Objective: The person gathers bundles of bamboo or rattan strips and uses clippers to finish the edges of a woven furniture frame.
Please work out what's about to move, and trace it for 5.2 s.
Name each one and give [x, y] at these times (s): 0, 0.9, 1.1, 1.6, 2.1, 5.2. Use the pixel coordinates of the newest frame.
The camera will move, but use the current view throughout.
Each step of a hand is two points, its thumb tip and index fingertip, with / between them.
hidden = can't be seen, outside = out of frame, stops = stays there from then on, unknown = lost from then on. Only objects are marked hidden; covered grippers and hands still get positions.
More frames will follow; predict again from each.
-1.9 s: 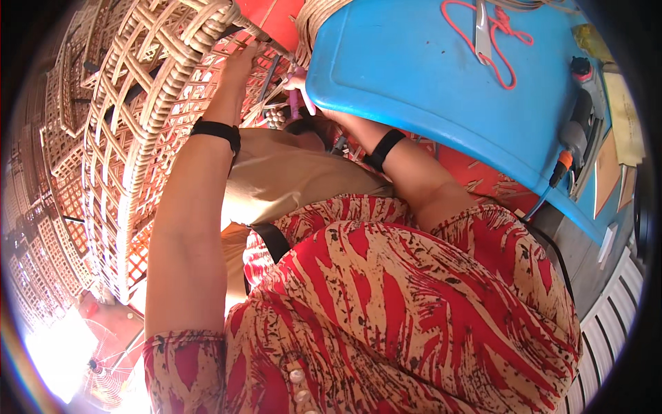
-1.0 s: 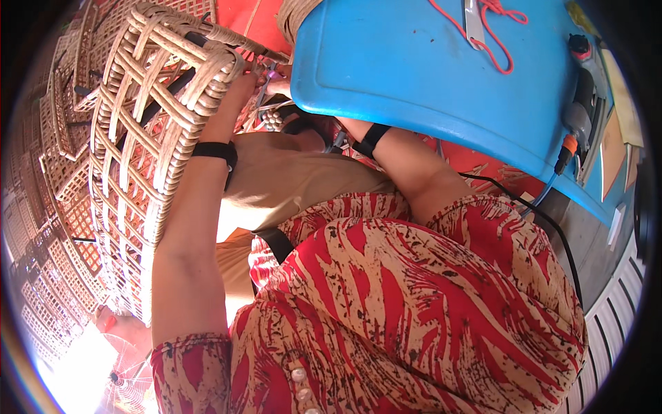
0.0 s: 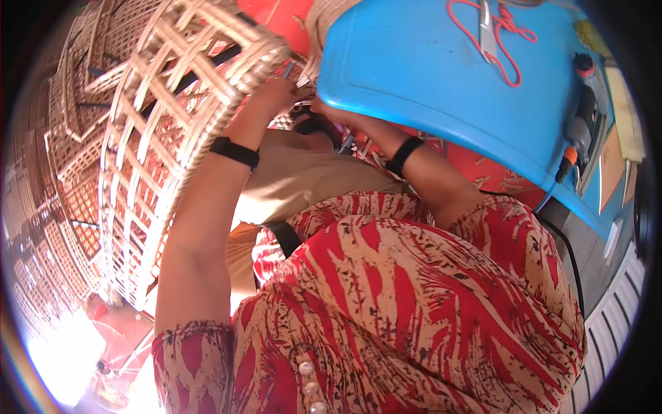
woven rattan furniture frame: [171, 119] [178, 142] [163, 137] [126, 150] [121, 174] hidden
purple-handled clippers: [298, 81] [318, 96] [259, 137] [195, 182] [213, 169] [206, 176]
left hand: [296, 104]/[291, 99] [126, 232]/[108, 219] [111, 203]/[93, 187] [65, 173]/[76, 164] [46, 167]/[73, 155] unknown
right hand: [304, 105]/[311, 109] [309, 112]/[310, 79] [253, 159]/[246, 127] [188, 186]/[195, 185] [208, 178]/[211, 171] [206, 188]/[200, 174]

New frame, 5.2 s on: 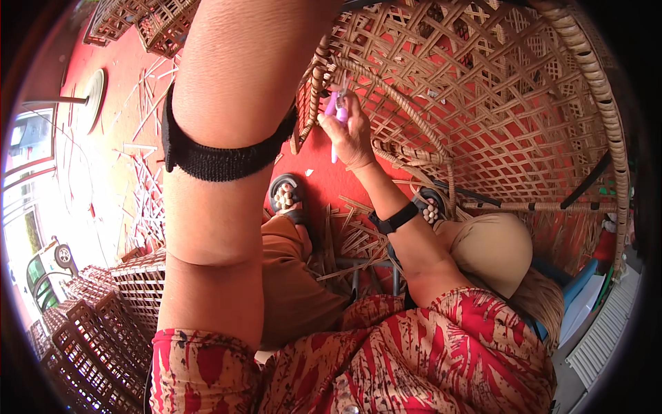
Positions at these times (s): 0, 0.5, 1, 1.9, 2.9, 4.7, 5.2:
woven rattan furniture frame: hidden hidden [490, 121] [481, 137] [483, 144] [437, 20] [415, 11]
purple-handled clippers: [338, 108] [382, 101] [348, 116] [355, 119] [335, 138] [366, 107] [356, 102]
right hand: [324, 115]/[334, 94] [364, 111]/[378, 86] [339, 120]/[336, 111] [348, 126]/[347, 114] [323, 151]/[329, 135] [352, 107]/[346, 100] [353, 106]/[348, 90]

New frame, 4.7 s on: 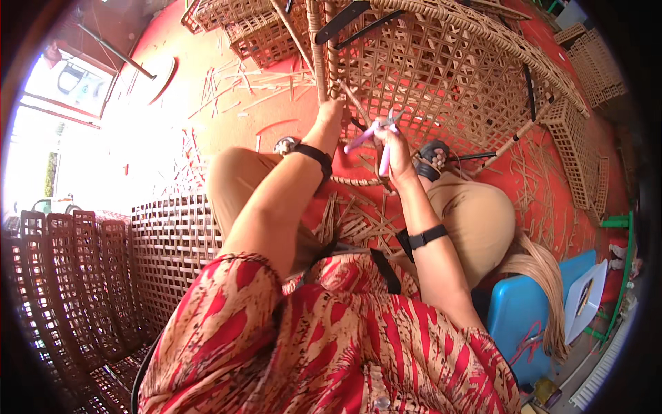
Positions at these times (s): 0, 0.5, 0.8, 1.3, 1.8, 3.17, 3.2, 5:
woven rattan furniture frame: [434, 72] [420, 69] [421, 75] [424, 80] [410, 93] [407, 94] [408, 92] [399, 101]
purple-handled clippers: [380, 132] [372, 129] [396, 119] [397, 59] [396, 47] [366, 64] [366, 62] [354, 67]
left hand: [336, 99]/[339, 100] [331, 82]/[335, 81] [345, 85]/[347, 84] [363, 82]/[359, 88] [334, 82]/[345, 80] [347, 82]/[350, 81] [347, 84]/[350, 82] [334, 96]/[339, 94]
right hand: [369, 131]/[365, 126] [370, 130]/[367, 120] [396, 112]/[390, 109] [399, 49]/[390, 56] [392, 38]/[386, 48] [353, 74]/[356, 78] [351, 71]/[353, 75] [350, 68]/[352, 73]

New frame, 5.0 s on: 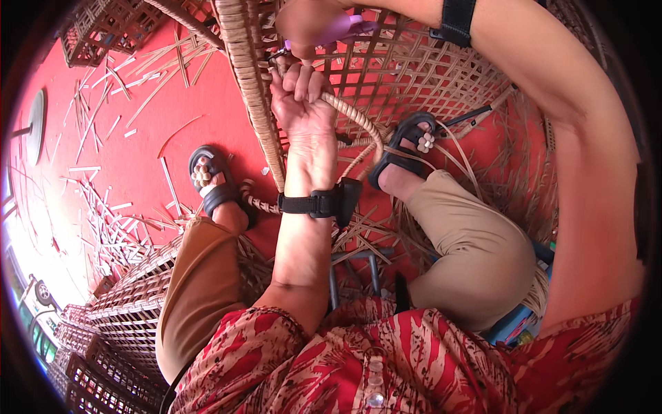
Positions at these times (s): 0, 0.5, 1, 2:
woven rattan furniture frame: [388, 67] [378, 83] [389, 73] [382, 89]
purple-handled clippers: [329, 34] [327, 58] [393, 80] hidden
left hand: [269, 68]/[278, 65] [272, 82]/[282, 78] [275, 68]/[290, 71] [361, 142]/[369, 159]
right hand: [325, 43]/[319, 43] [311, 80]/[306, 69] [370, 99]/[371, 85] [321, 182]/[320, 145]

